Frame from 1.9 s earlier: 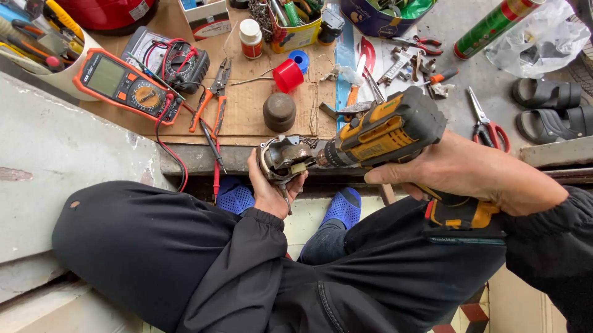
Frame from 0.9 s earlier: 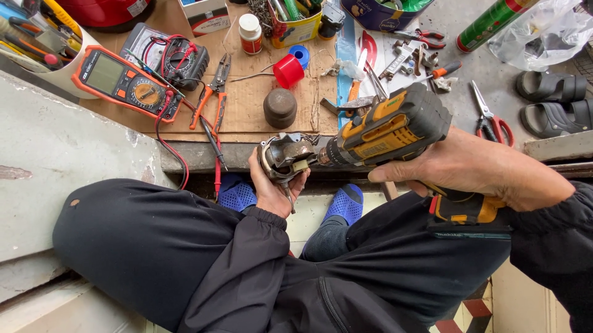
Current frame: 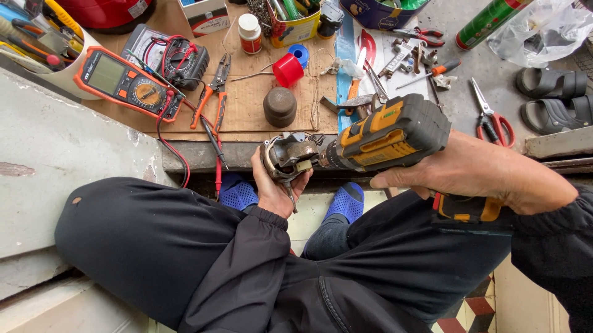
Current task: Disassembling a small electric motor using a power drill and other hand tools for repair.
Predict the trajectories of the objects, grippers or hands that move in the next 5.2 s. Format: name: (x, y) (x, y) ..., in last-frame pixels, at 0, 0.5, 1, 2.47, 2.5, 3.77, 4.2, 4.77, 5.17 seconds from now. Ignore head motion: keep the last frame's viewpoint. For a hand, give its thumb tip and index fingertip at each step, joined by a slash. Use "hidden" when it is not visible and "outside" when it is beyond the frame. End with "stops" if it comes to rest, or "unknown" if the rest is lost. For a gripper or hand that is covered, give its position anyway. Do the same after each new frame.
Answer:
yellow and black cordless drill: (398, 137) (401, 145) (469, 202) (422, 191) (422, 191) (431, 200) (436, 207) (443, 217) (372, 165)
small metal electric motor: (289, 155) (291, 156) (294, 155) (291, 160) (291, 160) (294, 160) (299, 156) (302, 163) (296, 178)
left hand: (258, 147)/(293, 145) (257, 147)/(293, 144) (253, 141)/(282, 128) (240, 144)/(266, 130) (241, 144)/(266, 130) (247, 142)/(277, 129) (261, 135)/(278, 125) (263, 137)/(292, 131) (261, 163)/(285, 168)
right hand: (378, 187)/(377, 166) (390, 195)/(377, 162) (435, 242)/(440, 199) (381, 211)/(392, 172) (381, 211)/(391, 172) (389, 229)/(401, 202) unknown

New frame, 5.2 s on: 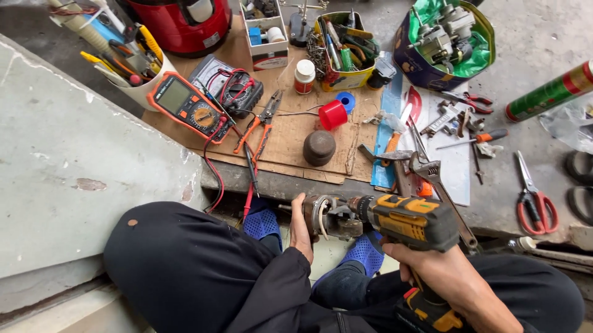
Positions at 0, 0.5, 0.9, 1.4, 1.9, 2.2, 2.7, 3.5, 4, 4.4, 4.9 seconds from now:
yellow and black cordless drill: (412, 226) (398, 208) (384, 226) (387, 220) (389, 198) (390, 203) (388, 197) (425, 238) (394, 226) (390, 223) (395, 226)
small metal electric motor: (329, 216) (310, 216) (302, 222) (305, 219) (308, 215) (307, 215) (308, 215) (310, 199) stops
left hand: (298, 196)/(319, 204) (278, 202)/(298, 202) (276, 206)/(290, 203) (278, 205)/(292, 201) (280, 202)/(295, 200) (279, 204)/(294, 200) (278, 203)/(294, 201) (276, 193)/(293, 198) stops
right hand: (389, 251)/(386, 241) (383, 231)/(375, 228) (374, 245)/(372, 240) (391, 240)/(369, 194) (392, 221)/(368, 187) (392, 227)/(386, 213) (397, 226)/(368, 182) (421, 279)/(415, 263) (379, 253)/(382, 256) stops

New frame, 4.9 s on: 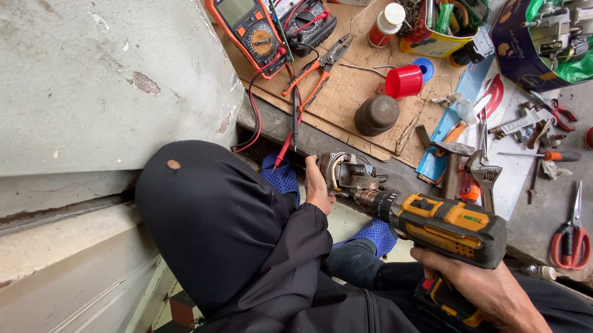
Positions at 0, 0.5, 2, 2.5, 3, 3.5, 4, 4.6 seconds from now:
yellow and black cordless drill: (445, 233) (447, 234) (434, 218) (475, 248) (470, 236) (464, 234) (465, 234) (471, 210)
left hand: (310, 155)/(329, 165) (311, 156)/(329, 164) (310, 163)/(326, 168) (318, 163)/(338, 169) (317, 161)/(337, 166) (316, 161)/(337, 167) (317, 162)/(339, 167) (316, 169)/(335, 171)
right hand: (417, 254)/(419, 256) (419, 254)/(421, 256) (432, 246)/(418, 210) (443, 268)/(434, 260) (441, 256)/(432, 248) (438, 254)/(427, 244) (439, 254)/(428, 244) (446, 240)/(437, 232)

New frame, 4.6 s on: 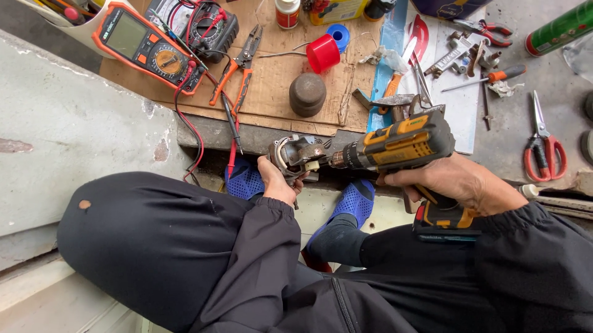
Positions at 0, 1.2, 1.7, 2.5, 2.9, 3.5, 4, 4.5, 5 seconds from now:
yellow and black cordless drill: (408, 146) (400, 136) (546, 145) (464, 292) hidden hidden hidden hidden hidden
small metal electric motor: (297, 154) (295, 150) (299, 142) (343, 157) (371, 138) (397, 130) (404, 118) (395, 122) (388, 129)
left hand: (268, 156)/(289, 152) (264, 150)/(287, 148) (278, 139)/(296, 132) (310, 127)/(333, 133) (336, 120)/(349, 114) (397, 184)/(366, 101) (346, 148)/(346, 129) (342, 143)/(336, 144) (345, 172)/(356, 181)
right hand: (393, 183)/(386, 179) (393, 174)/(386, 157) (536, 194)/(535, 152) (437, 290)/(438, 286) outside (438, 145)/(396, 113) (427, 133)/(398, 110) (417, 134)/(393, 122) (418, 136)/(393, 122)

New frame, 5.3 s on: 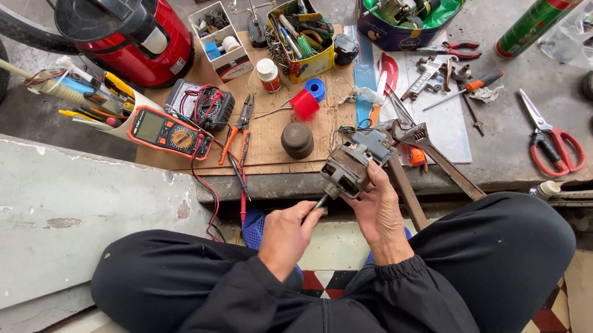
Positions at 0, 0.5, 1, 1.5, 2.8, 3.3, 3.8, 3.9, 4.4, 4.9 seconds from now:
small metal electric motor: (353, 166) (351, 166) (349, 166) (341, 173) (252, 166) (259, 152) (265, 140) (267, 141) (270, 143) (268, 159)
red-handled needle-nose pliers: (453, 49) (453, 49) (453, 49) (453, 49) (453, 49) (450, 43) (469, 44) (484, 44) (449, 119) (348, 195)
left hand: (319, 214)/(317, 209) (329, 209)/(344, 217) (331, 211)/(345, 226) (303, 179)/(317, 183) (243, 172)/(248, 154) unknown
right hand: (375, 170)/(361, 162) (371, 170)/(352, 165) (369, 171)/(348, 163) (367, 172)/(343, 166) (459, 98)/(460, 94) (466, 48)/(465, 40) (486, 59)/(503, 43) (496, 57)/(514, 55) (411, 135)/(399, 142) (346, 209)/(346, 206)

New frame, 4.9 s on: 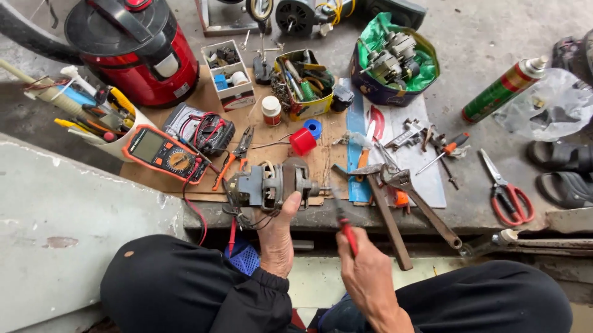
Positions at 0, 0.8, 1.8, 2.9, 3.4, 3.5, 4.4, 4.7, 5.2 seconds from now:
small metal electric motor: (274, 185) (279, 193) (280, 194) (286, 196) (285, 197) (284, 196) (288, 198) stops
red-handled needle-nose pliers: (345, 227) (331, 189) stops
left hand: (298, 200)/(279, 177) (277, 198)/(281, 192) (286, 199)/(280, 194) (295, 199)/(286, 188) (290, 198)/(285, 197) (290, 199)/(284, 199) (298, 202)/(282, 191) (290, 200)/(288, 197) (286, 202)/(290, 194)
right hand: (341, 240)/(340, 238) (335, 204)/(333, 200) (332, 221)/(336, 213) (333, 227)/(339, 221) (336, 220)/(335, 228) (340, 221)/(336, 229) (350, 213)/(354, 244) (338, 225)/(340, 221) (337, 226)/(339, 231)

